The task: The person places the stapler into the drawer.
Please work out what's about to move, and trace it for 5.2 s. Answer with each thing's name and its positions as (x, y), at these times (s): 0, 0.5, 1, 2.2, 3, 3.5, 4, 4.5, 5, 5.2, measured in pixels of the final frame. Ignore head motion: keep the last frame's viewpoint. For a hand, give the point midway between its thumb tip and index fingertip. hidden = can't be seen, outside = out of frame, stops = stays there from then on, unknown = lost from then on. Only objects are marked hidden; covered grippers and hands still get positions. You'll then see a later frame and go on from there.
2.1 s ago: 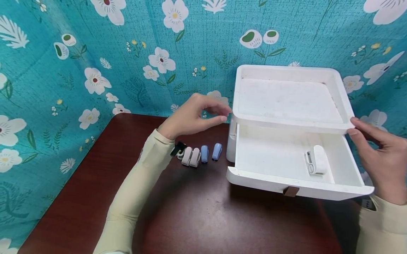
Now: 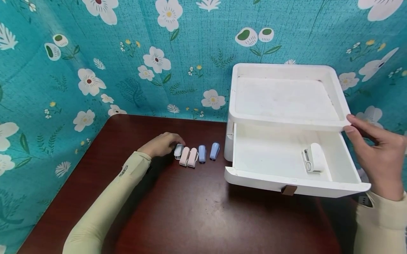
small white stapler: (178, 151) (177, 153) (174, 155) (169, 151) (182, 145) (194, 139) (210, 134) (226, 129) (254, 128) (261, 129)
left hand: (181, 146) (180, 151) (176, 154) (169, 151) (182, 145) (193, 139) (208, 133) (224, 127) (252, 125) (259, 127)

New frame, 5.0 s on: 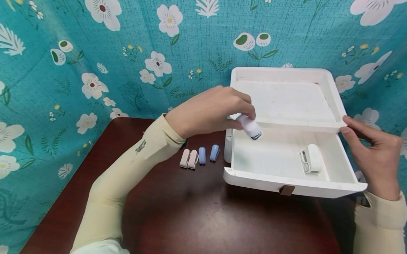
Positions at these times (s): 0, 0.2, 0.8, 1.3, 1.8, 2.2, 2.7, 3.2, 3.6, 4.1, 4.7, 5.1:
small white stapler: (250, 127) (256, 128) (278, 142) (296, 153) (297, 161) (298, 165) (300, 167) (301, 165) (302, 165) stops
left hand: (250, 126) (257, 128) (279, 140) (302, 146) (313, 151) (313, 155) (317, 160) (316, 155) (315, 155) (315, 154) (316, 150) (323, 145)

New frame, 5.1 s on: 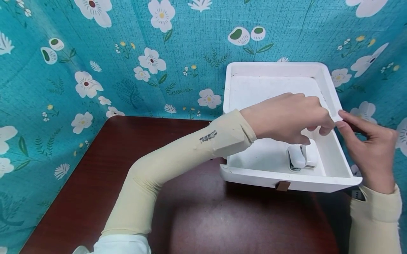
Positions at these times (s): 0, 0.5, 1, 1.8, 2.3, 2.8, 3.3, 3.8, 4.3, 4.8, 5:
left hand: (318, 141) (312, 132) (289, 124) (251, 129) (235, 141) (229, 146) (227, 152) (226, 156) (227, 160) (228, 164) (229, 168)
right hand: (345, 116) (345, 116) (344, 116) (345, 116) (345, 116) (345, 116) (345, 116) (347, 120) (350, 132) (357, 164) (356, 174)

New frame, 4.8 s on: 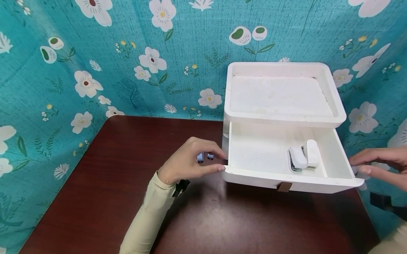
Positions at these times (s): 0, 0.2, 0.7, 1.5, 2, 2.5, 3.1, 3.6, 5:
white drawer with brown tab: (287, 159) (287, 160) (287, 160) (285, 153) (282, 143) (278, 134) stops
left hand: (229, 165) (230, 168) (232, 173) (231, 155) (232, 137) (230, 123) (230, 122) (229, 125) (228, 137)
right hand: (358, 164) (357, 174) (356, 184) (351, 166) (346, 144) (343, 127) (341, 128) (336, 133) (322, 144)

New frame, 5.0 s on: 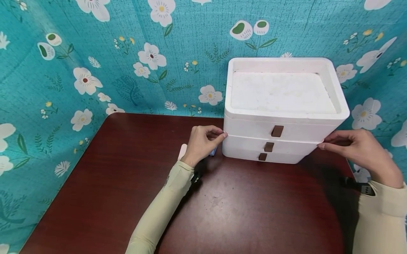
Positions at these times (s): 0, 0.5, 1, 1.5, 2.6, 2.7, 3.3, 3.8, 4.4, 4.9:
white drawer with brown tab: (270, 146) (271, 150) (273, 152) (273, 157) (276, 167) stops
left hand: (228, 134) (229, 140) (228, 147) (227, 158) (225, 175) (225, 176) (225, 178) (225, 179) (225, 180) (225, 176)
right hand: (324, 142) (325, 147) (327, 155) (330, 170) (336, 184) (335, 185) (335, 186) (335, 186) (335, 183) (334, 175)

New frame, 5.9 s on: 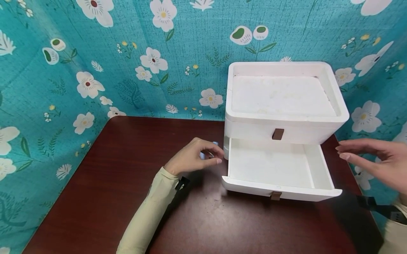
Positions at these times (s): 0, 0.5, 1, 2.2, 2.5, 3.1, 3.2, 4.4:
left hand: (226, 160) (222, 154) (220, 152) (204, 149) (202, 149) (195, 145) (194, 145) (190, 148)
right hand: (345, 149) (351, 133) (353, 121) (350, 117) stops

